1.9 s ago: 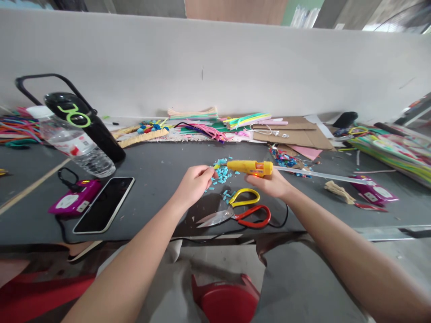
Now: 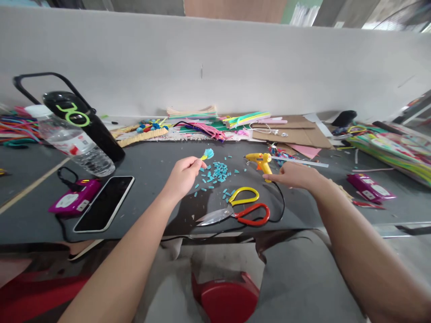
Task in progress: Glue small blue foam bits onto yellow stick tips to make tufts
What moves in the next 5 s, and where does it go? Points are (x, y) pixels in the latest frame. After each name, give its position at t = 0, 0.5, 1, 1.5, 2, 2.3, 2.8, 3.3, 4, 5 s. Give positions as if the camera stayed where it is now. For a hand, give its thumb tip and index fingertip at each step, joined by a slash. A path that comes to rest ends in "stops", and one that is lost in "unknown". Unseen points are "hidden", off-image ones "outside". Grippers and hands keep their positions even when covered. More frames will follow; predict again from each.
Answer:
yellow stick with blue foam tuft: (207, 155) (202, 153) (202, 154) (199, 153) (198, 153) (201, 152) (217, 156) (226, 160) (225, 161) (229, 171)
left hand: (202, 161)/(206, 169) (199, 159)/(202, 166) (199, 160)/(202, 167) (197, 159)/(200, 167) (195, 159)/(199, 166) (199, 158)/(203, 164) (215, 163)/(218, 172) (224, 170)/(222, 181) (223, 169)/(219, 183) (224, 178)/(218, 191)
right hand: (263, 176)/(285, 183) (225, 180)/(225, 180) (223, 180)/(224, 181) (213, 170)/(209, 171) (203, 170)/(203, 170) (224, 168)/(219, 165) (227, 178)/(226, 175) (223, 177)/(230, 179) (227, 176)/(229, 179) (237, 170)/(237, 174)

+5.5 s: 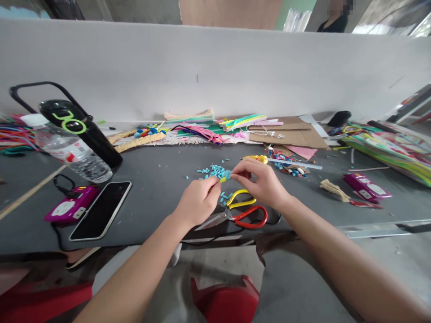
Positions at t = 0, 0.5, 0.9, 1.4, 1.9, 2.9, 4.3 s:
right hand: (232, 175)/(233, 179) (230, 177)/(230, 169) (229, 176)/(228, 172) (228, 178)/(226, 174) (227, 179)/(226, 176) (228, 181)/(226, 174) (230, 172)/(229, 179)

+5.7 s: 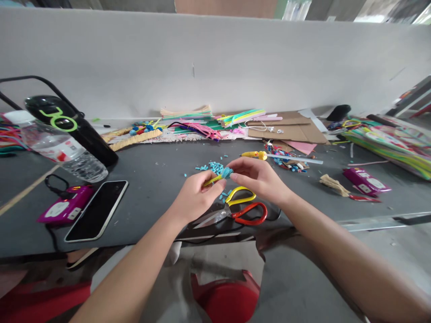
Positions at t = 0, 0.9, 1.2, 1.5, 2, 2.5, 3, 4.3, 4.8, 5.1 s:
yellow hot glue gun: (257, 156) (257, 156) (257, 156) (257, 156) (257, 156) (252, 155) (258, 159) (243, 168) (245, 166) (249, 163)
yellow stick with blue foam tuft: (222, 176) (221, 177) (221, 177) (223, 173) (211, 164) stops
left hand: (226, 181)/(217, 190) (225, 179)/(214, 191) (226, 179)/(214, 191) (220, 177)/(218, 189) (208, 169)/(211, 179) (208, 168)/(208, 178) (203, 167)/(202, 179) (204, 168)/(200, 182) (206, 170)/(203, 182) (205, 168)/(203, 179)
right hand: (230, 177)/(227, 171) (229, 175)/(227, 172) (228, 175)/(227, 172) (230, 170)/(227, 169) (256, 182)/(280, 189) (248, 164)/(255, 165) (242, 167)/(246, 173) (233, 178)/(230, 178) (235, 176)/(229, 175) (236, 171)/(232, 169)

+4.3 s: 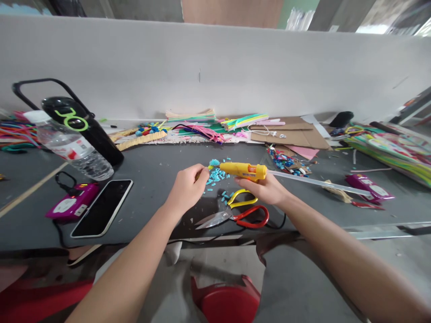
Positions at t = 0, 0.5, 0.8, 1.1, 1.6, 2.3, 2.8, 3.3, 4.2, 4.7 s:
yellow hot glue gun: (248, 170) (250, 168) (253, 165) (258, 161) stops
yellow stick with blue foam tuft: (213, 165) (214, 166) (213, 164) (205, 158) (201, 160) (194, 156) (195, 156) (218, 164) (225, 163) (226, 167)
left hand: (209, 170)/(204, 183) (210, 171)/(207, 183) (209, 170)/(207, 180) (200, 165)/(201, 173) (195, 165)/(198, 172) (189, 162)/(193, 169) (191, 161)/(194, 168) (220, 170)/(217, 179) (226, 172)/(223, 183) (221, 170)/(223, 179)
right hand: (236, 181)/(233, 180) (238, 178)/(233, 177) (240, 174)/(235, 171) (248, 167)/(252, 171) (260, 181)/(277, 184) (200, 170)/(201, 168) (203, 169)/(204, 170) (227, 179)/(229, 182) (228, 175)/(229, 182) (233, 174)/(232, 177)

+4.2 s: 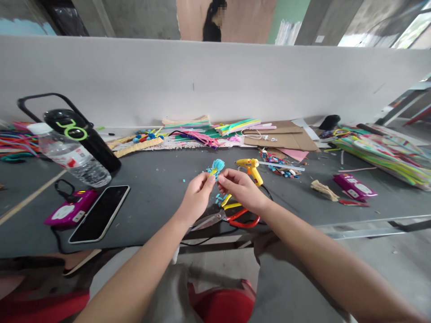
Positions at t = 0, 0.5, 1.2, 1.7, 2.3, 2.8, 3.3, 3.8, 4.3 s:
yellow stick with blue foam tuft: (216, 168) (217, 171) (218, 172) (218, 173) (219, 175) (219, 177) (219, 180) stops
left hand: (216, 175)/(214, 186) (212, 174)/(215, 183) (214, 176)/(215, 184) (215, 178)/(216, 186) (216, 180)/(217, 188) (219, 181)/(217, 189) (222, 184)/(214, 192) stops
right hand: (218, 179)/(220, 185) (223, 178)/(223, 180) (224, 176)/(224, 179) (225, 175)/(225, 178) (226, 174)/(227, 177) (228, 177)/(225, 172) (226, 180)/(223, 177) stops

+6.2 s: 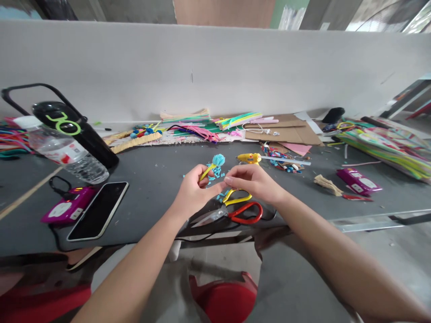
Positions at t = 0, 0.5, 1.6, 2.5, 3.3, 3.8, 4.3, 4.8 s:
yellow hot glue gun: (251, 159) (251, 159) (251, 159) (251, 154) (243, 162) (237, 170) (239, 168) (240, 167)
yellow stick with blue foam tuft: (214, 165) (213, 165) (194, 152) (202, 162) (204, 165) stops
left hand: (227, 184)/(212, 179) (222, 179)/(212, 179) (194, 160)/(194, 166) (201, 165)/(201, 170) (203, 167)/(202, 175) stops
right hand: (226, 181)/(225, 185) (238, 158)/(247, 173) (235, 189)/(248, 196) (243, 162)/(244, 165) unknown

